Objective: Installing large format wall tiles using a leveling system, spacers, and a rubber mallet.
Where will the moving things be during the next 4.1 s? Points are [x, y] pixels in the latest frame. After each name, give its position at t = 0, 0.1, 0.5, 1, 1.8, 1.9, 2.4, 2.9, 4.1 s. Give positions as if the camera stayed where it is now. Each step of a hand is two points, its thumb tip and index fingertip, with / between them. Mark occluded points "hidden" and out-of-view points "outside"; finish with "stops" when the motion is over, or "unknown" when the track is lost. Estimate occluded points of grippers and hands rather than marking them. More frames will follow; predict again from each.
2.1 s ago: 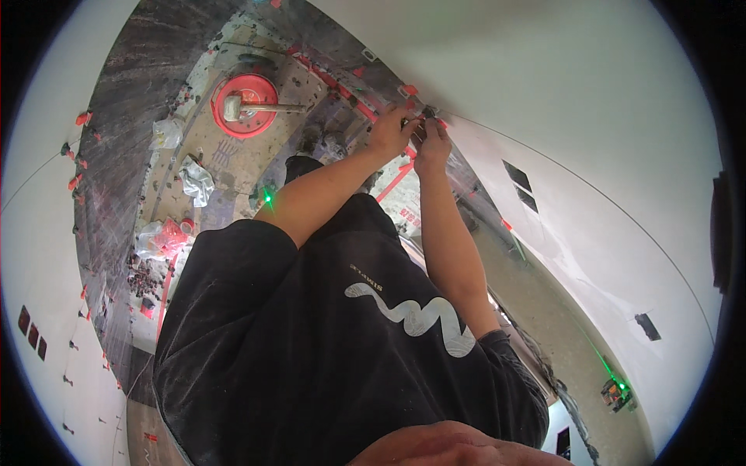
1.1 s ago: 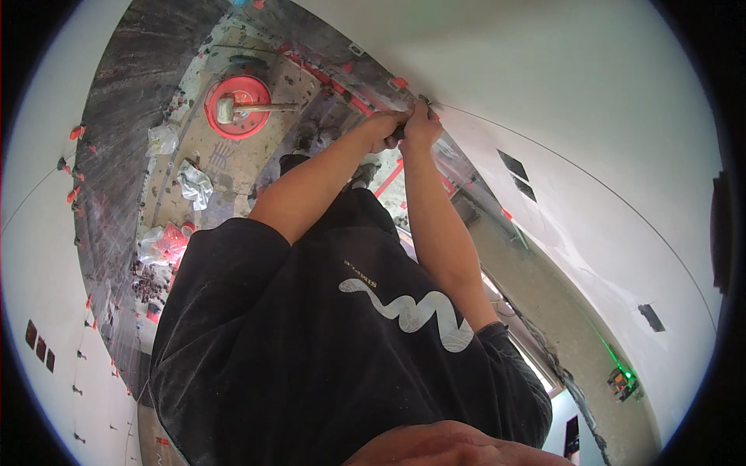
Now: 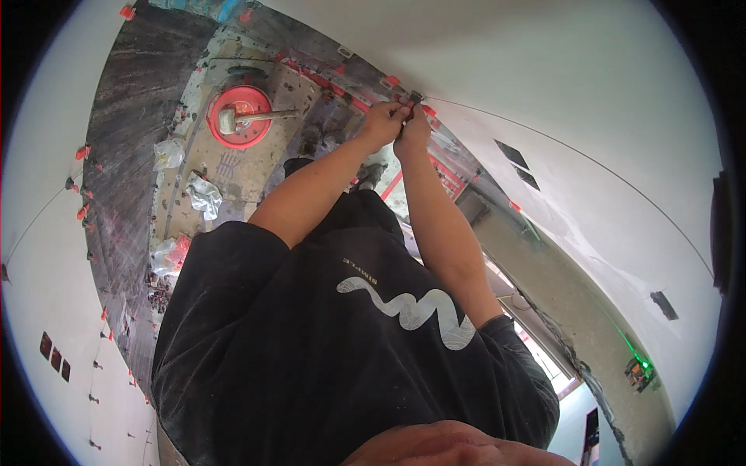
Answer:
black tile leveler with red handle: [416, 98] [417, 98] [417, 97] [414, 97] [417, 97] [417, 97] [417, 97] [404, 92] [390, 83]
left hand: [407, 112]/[406, 115] [407, 110]/[406, 113] [404, 111]/[402, 113] [401, 110]/[401, 114] [383, 130]/[376, 130] [388, 143]/[378, 138] [378, 115]/[362, 113] [392, 84]/[388, 88] [380, 71]/[381, 74]
right hand: [418, 103]/[406, 103] [417, 104]/[407, 100] [414, 104]/[405, 104] [410, 102]/[404, 105] [391, 122]/[366, 120] [388, 126]/[364, 126] [376, 132]/[365, 129] [385, 99]/[372, 101] [378, 96]/[372, 102]

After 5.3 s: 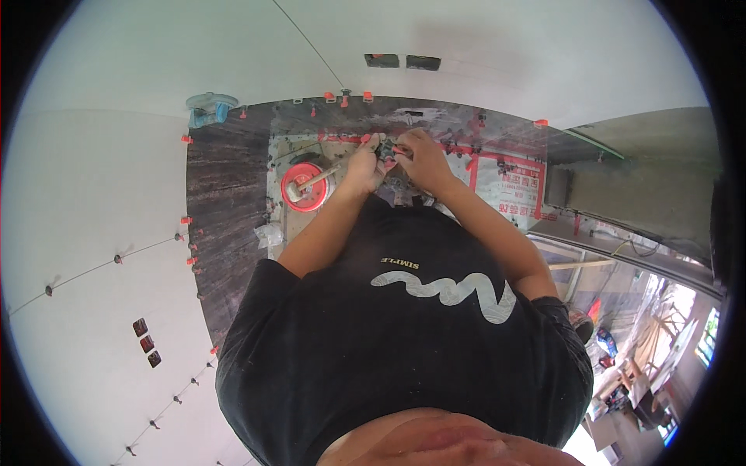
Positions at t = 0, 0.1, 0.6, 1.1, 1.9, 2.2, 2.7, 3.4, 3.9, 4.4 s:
black tile leveler with red handle: [388, 149] [388, 146] [352, 95] [340, 73] hidden hidden [322, 116] [322, 107] [345, 78] [344, 72]
handful of black and red tile levelers: [381, 155] [382, 153] [357, 171] [318, 115] [313, 118] [314, 128] [321, 121] [310, 106] [313, 118] [314, 125]
left hand: [372, 136]/[385, 137] [371, 131]/[382, 133] [358, 155]/[365, 161] [324, 100]/[332, 108] [324, 110]/[325, 125] [321, 123]/[323, 135] [323, 106]/[328, 118] [319, 109]/[328, 104] [324, 116]/[326, 120] [323, 123]/[322, 131]
right hand: [401, 157]/[402, 150] [398, 155]/[400, 149] [354, 107]/[360, 114] [344, 87]/[355, 94] [336, 62]/[358, 79] [354, 57]/[363, 78] [323, 117]/[337, 116] [337, 112]/[334, 126] [350, 91]/[360, 96] [343, 86]/[355, 91]

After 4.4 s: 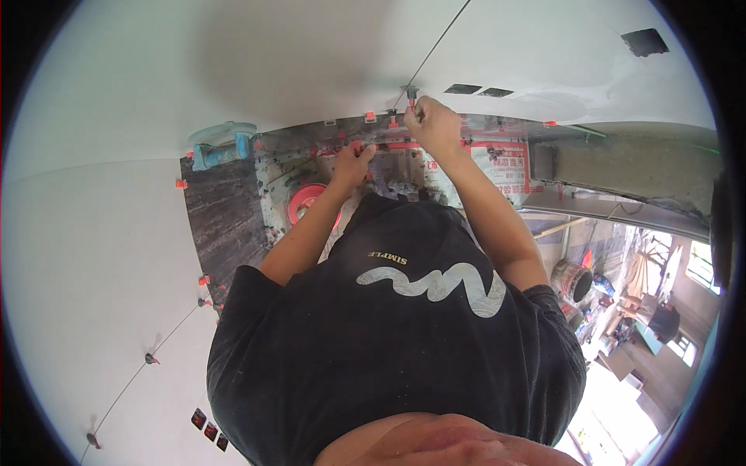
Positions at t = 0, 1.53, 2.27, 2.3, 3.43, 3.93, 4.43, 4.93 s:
black tile leveler with red handle: [410, 94] [405, 85] [401, 80] [402, 79] [406, 91] [403, 80] [403, 80] [403, 95]
handful of black and red tile levelers: [360, 150] hidden [398, 118] [397, 117] hidden hidden hidden hidden
left hand: [372, 148]/[369, 156] [408, 100]/[402, 105] [402, 95]/[410, 100] [403, 95]/[411, 99] [403, 94]/[412, 98] [397, 117]/[394, 108] [380, 80]/[393, 89] [405, 113]/[416, 100]
right hand: [410, 110]/[423, 115] [419, 83]/[412, 90] [409, 80]/[395, 89] [410, 79]/[395, 88] [398, 94]/[397, 96] [410, 107]/[384, 120] [426, 130]/[415, 128] [405, 104]/[400, 118]

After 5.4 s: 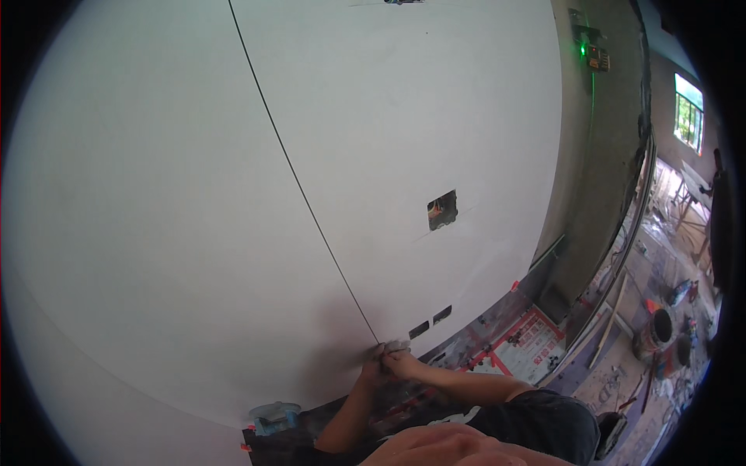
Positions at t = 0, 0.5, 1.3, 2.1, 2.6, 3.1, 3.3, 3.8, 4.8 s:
black tile leveler with red handle: hidden hidden hidden [435, 378] [328, 296] [336, 286] [338, 287] [340, 291] [338, 283]
handful of black and red tile levelers: hidden hidden [411, 382] [426, 384] [317, 330] [332, 316] [340, 317] hidden hidden
small dark hand tool: hidden hidden hidden [447, 371] [444, 356] [441, 339] [439, 332] hidden hidden
left hand: [379, 346]/[399, 346] [386, 347]/[399, 349] [400, 371]/[415, 365] [436, 379]/[432, 380] [327, 311]/[323, 316] [349, 299]/[339, 308] [347, 301]/[339, 301] [338, 315]/[341, 307] [347, 303]/[341, 304]
right hand: [383, 358]/[384, 366] [385, 363]/[389, 366] [419, 369]/[416, 364] [442, 363]/[436, 369] [454, 386]/[455, 376] [476, 365]/[479, 360] [441, 341]/[442, 333] [353, 297]/[351, 292] [347, 295]/[344, 286]

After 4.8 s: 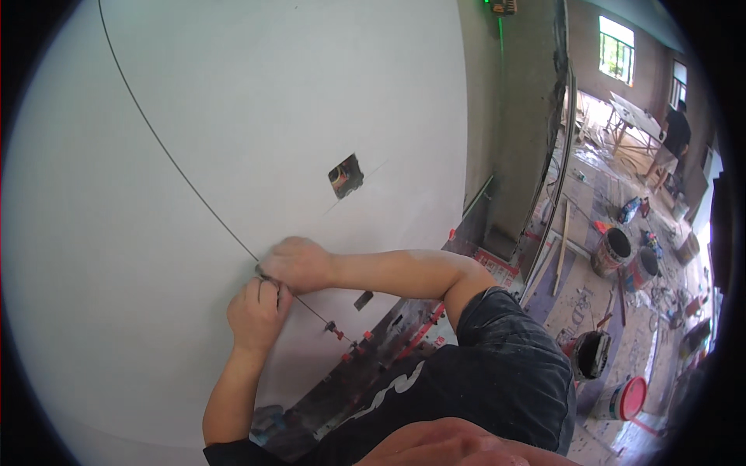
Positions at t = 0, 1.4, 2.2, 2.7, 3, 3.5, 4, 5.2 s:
handful of black and red tile levelers: hidden hidden [261, 320] [262, 321] [323, 338] [349, 336] hidden [435, 324]
small dark hand tool: hidden hidden [331, 288] [348, 304] [358, 314] [374, 328] hidden hidden
left hand: [277, 290]/[271, 293] [277, 287]/[276, 292] [286, 299]/[260, 316] [293, 302]/[257, 321] [283, 327]/[295, 334] [312, 340]/[330, 332] [399, 440]/[393, 444] [439, 326]/[430, 323]
right hand: [276, 282]/[270, 273] [271, 268]/[269, 264] [338, 296]/[332, 285] [499, 318]/[500, 312] [455, 309]/[453, 303] [377, 338]/[362, 328] [466, 345]/[465, 340] [448, 346]/[445, 349]

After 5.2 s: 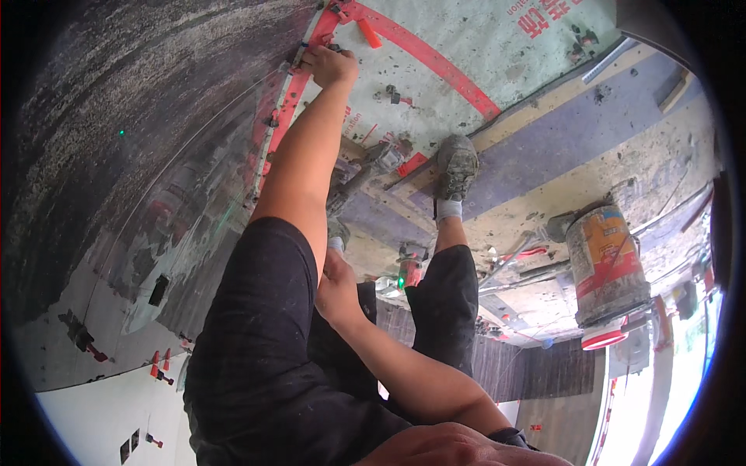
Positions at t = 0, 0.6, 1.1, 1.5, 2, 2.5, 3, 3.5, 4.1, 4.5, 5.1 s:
handful of black and red tile levelers: [335, 50] [337, 0] [342, 39] [346, 33] [350, 25] [309, 265] [213, 431] [203, 454] outside outside outside
left hand: [344, 55]/[320, 50] [342, 5]/[333, 14] [358, 35]/[342, 39] [359, 4]/[340, 3] [357, 28]/[344, 21] [320, 264]/[316, 263] [222, 442]/[222, 431] [210, 459]/[187, 447] outside outside outside
right hand: [309, 260]/[306, 259] [301, 255]/[292, 255] [314, 243]/[307, 255] [321, 263]/[316, 277] [326, 267]/[322, 276] [332, 301]/[339, 282] outside outside outside outside unknown

